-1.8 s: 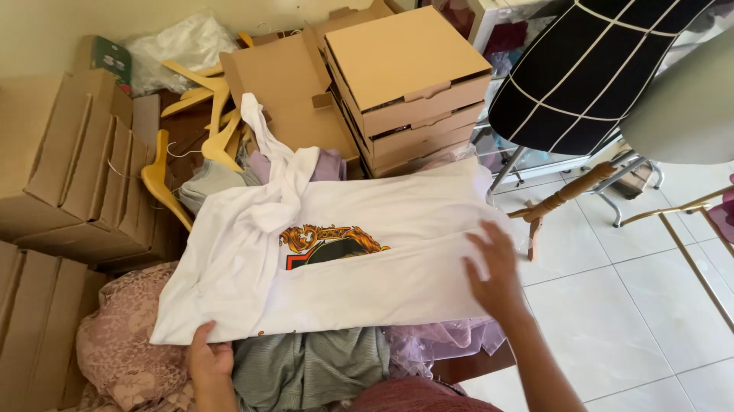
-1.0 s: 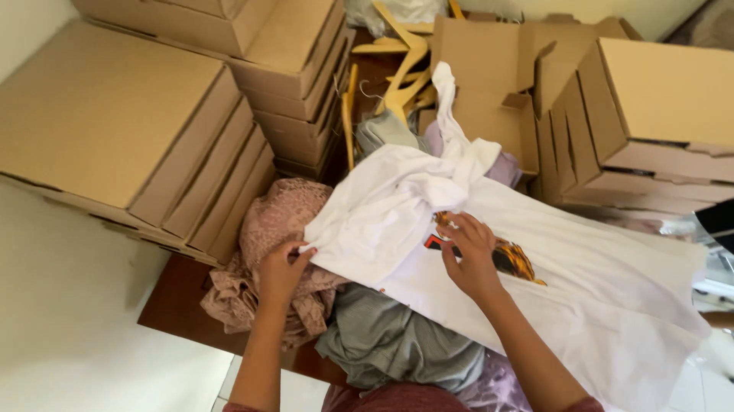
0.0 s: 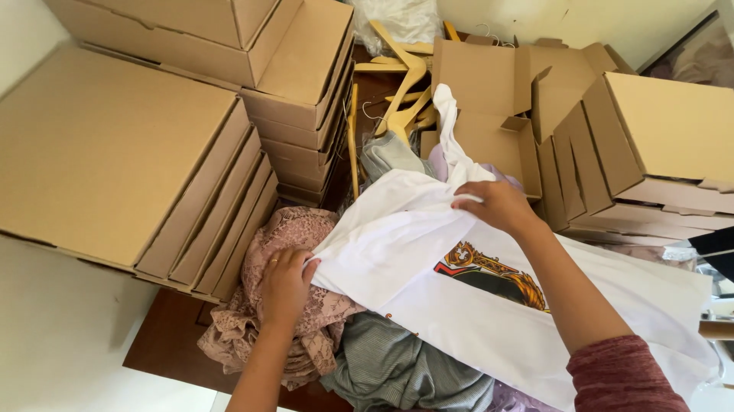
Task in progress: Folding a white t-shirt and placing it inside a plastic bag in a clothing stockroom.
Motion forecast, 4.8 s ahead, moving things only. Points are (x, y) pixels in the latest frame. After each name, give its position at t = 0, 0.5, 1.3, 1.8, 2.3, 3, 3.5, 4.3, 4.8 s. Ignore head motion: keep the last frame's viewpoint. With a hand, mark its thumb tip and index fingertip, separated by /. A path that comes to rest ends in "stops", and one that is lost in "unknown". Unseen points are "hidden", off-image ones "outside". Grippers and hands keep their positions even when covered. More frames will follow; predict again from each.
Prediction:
left hand: (316, 261)/(308, 257) (349, 302)/(354, 298) (326, 260)/(324, 254) (320, 256)/(316, 255) (338, 275)/(331, 264) (384, 282)/(380, 273) (358, 267)/(357, 268) (340, 246)/(341, 248) (343, 249)/(341, 248)
right hand: (455, 205)/(457, 196) (491, 242)/(485, 207) (565, 306)/(562, 284) (564, 346)/(581, 311) (615, 304)/(642, 298) (654, 316)/(662, 309) (677, 311)/(687, 311) (677, 271)/(702, 266) (649, 263)/(654, 259)

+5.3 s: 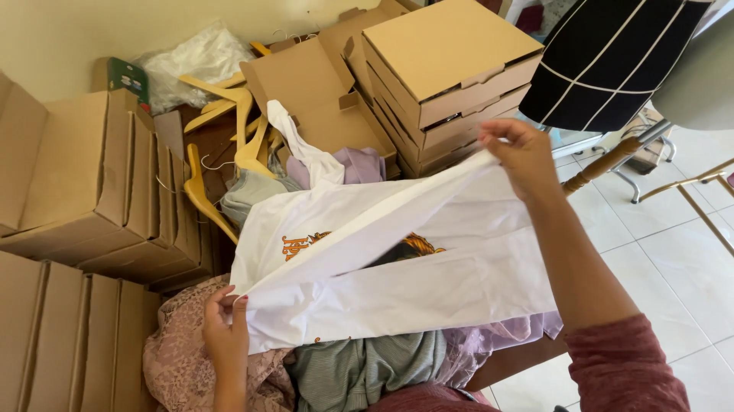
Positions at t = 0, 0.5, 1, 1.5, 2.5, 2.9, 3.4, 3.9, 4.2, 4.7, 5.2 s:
left hand: (243, 297)/(236, 290) (271, 332)/(278, 317) (289, 300)/(295, 287) (360, 260)/(358, 256) (285, 305)/(280, 284) (266, 321)/(268, 298) (335, 307)/(331, 281) (331, 309)/(325, 276) (325, 312)/(313, 281) (240, 346)/(225, 320) (225, 334)/(217, 328)
right hand: (484, 143)/(483, 130) (509, 247)/(512, 233) (480, 222)/(490, 218) (543, 256)/(549, 254) (532, 243)/(533, 243) (482, 255)/(502, 228) (530, 272)/(541, 275) (530, 273)/(546, 264) (471, 266)/(486, 236) (459, 263)/(479, 230) (401, 272)/(398, 244)

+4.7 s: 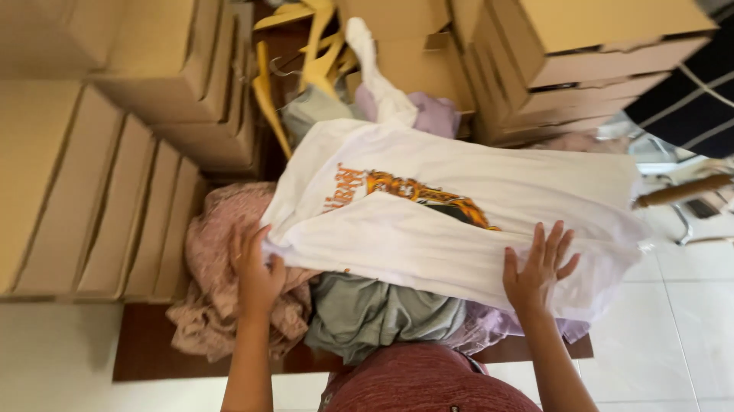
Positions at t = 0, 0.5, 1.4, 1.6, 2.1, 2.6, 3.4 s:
left hand: (274, 255)/(268, 225) (260, 240)/(254, 231) (280, 250)/(284, 239) (306, 240)/(312, 226) (370, 198)/(364, 195) (315, 236)/(314, 221) (256, 246)/(242, 246)
right hand: (508, 250)/(543, 224) (442, 240)/(450, 212) (477, 256)/(488, 227) (497, 261)/(504, 237) (511, 263)/(513, 243) (510, 263)/(523, 237) (473, 279)/(477, 248)

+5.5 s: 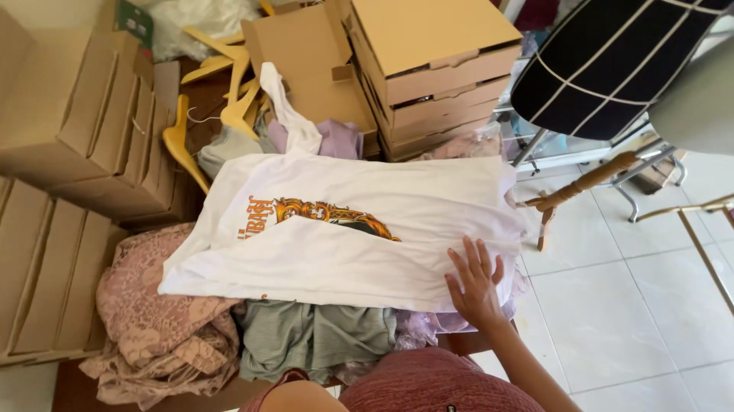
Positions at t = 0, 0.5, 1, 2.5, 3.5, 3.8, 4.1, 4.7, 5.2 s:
white long-sleeved t-shirt with orange print: (350, 235) (347, 232) (352, 229) (371, 213) (376, 216) (373, 220) (387, 212) (382, 211) (379, 214)
right hand: (449, 272)/(453, 248) (497, 183)/(507, 169) (487, 194)/(498, 173) (520, 187)/(535, 166) (515, 191)/(525, 174) (516, 193)/(525, 178) (527, 181)/(539, 168) (510, 182)/(513, 170) (518, 144)/(515, 143)

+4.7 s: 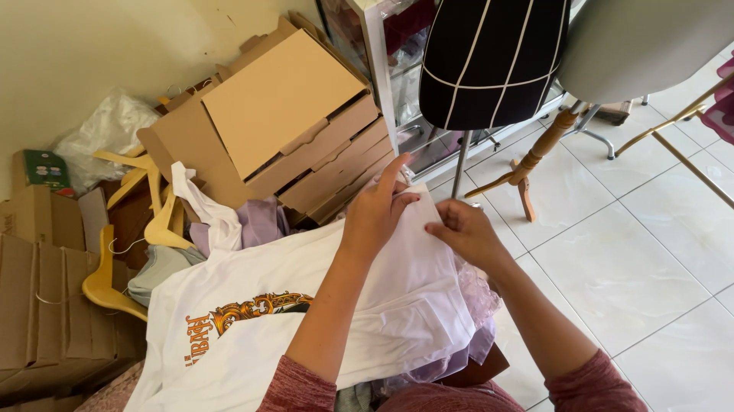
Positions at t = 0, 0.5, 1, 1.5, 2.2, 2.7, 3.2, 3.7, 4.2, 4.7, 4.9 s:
white long-sleeved t-shirt with orange print: (298, 314) (300, 313) (305, 313) (293, 314) (293, 312) (297, 313) (297, 317) (283, 339) (283, 339) (278, 340) (289, 327)
left hand: (416, 194)/(406, 154) (394, 209)/(385, 178) (312, 233)/(312, 231) (325, 253)/(327, 244) (289, 224)/(290, 217) (294, 231)/(292, 229) (291, 249)/(282, 241) (298, 344)/(297, 342) (314, 347)/(315, 344) (267, 280)/(252, 262) (248, 243)/(220, 229)
right hand: (431, 225)/(432, 208) (427, 183)/(425, 181) (445, 170)/(443, 167) (458, 183)/(456, 177) (449, 176)/(448, 175) (446, 174)/(444, 174) (462, 201)/(457, 195) (474, 315)/(466, 308) (429, 318)/(423, 293) (372, 323)/(379, 288) (357, 324)/(355, 292)

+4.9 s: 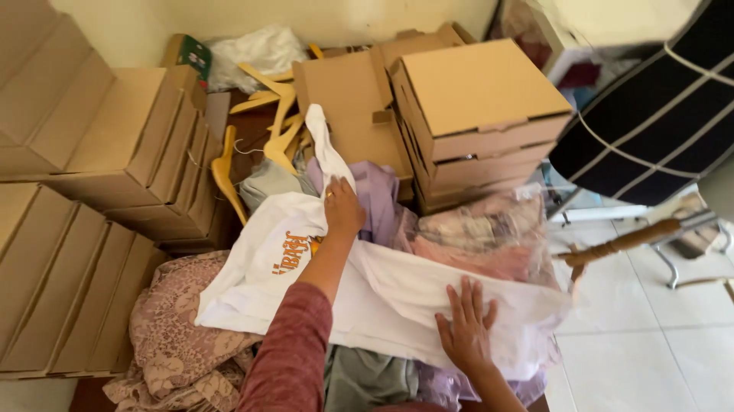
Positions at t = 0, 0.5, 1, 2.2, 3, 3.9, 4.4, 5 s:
white long-sleeved t-shirt with orange print: (369, 292) (380, 293) (376, 299) (365, 298) (372, 300) (399, 272) (407, 277) (389, 280)
left hand: (354, 204)/(340, 181) (282, 260)/(282, 234) (301, 272)/(282, 248) (277, 303)/(282, 288) (298, 253)/(293, 235) (297, 240)/(294, 239) (248, 245)/(255, 235) (251, 243)/(259, 236)
right hand: (439, 317)/(452, 288) (444, 315)/(454, 288) (447, 314)/(459, 289) (477, 352)/(475, 345) (533, 318)/(545, 317) (509, 251)/(537, 232) (391, 292)/(396, 273) (314, 363)/(307, 357)

